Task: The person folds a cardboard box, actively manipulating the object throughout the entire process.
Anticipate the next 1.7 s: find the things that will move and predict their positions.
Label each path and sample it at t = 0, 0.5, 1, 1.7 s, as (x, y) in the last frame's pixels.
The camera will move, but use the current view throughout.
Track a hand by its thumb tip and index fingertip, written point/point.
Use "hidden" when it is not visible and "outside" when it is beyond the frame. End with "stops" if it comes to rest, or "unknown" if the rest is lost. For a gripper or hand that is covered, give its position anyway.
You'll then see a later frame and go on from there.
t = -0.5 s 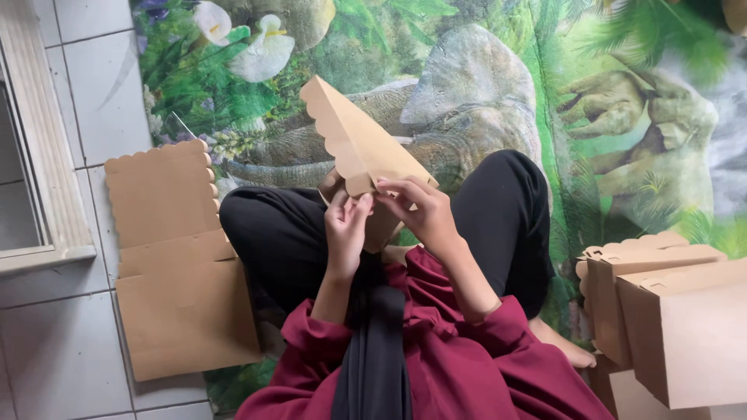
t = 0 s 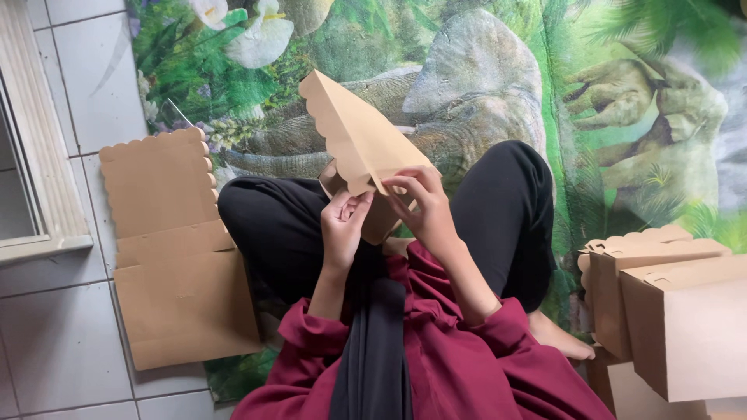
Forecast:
left hand: (372, 194)/(371, 193) (362, 189)/(352, 191) (390, 191)/(382, 192) (398, 183)/(393, 189)
right hand: (385, 192)/(384, 180) (392, 189)/(392, 186) (397, 184)/(402, 179) (405, 177)/(407, 172)

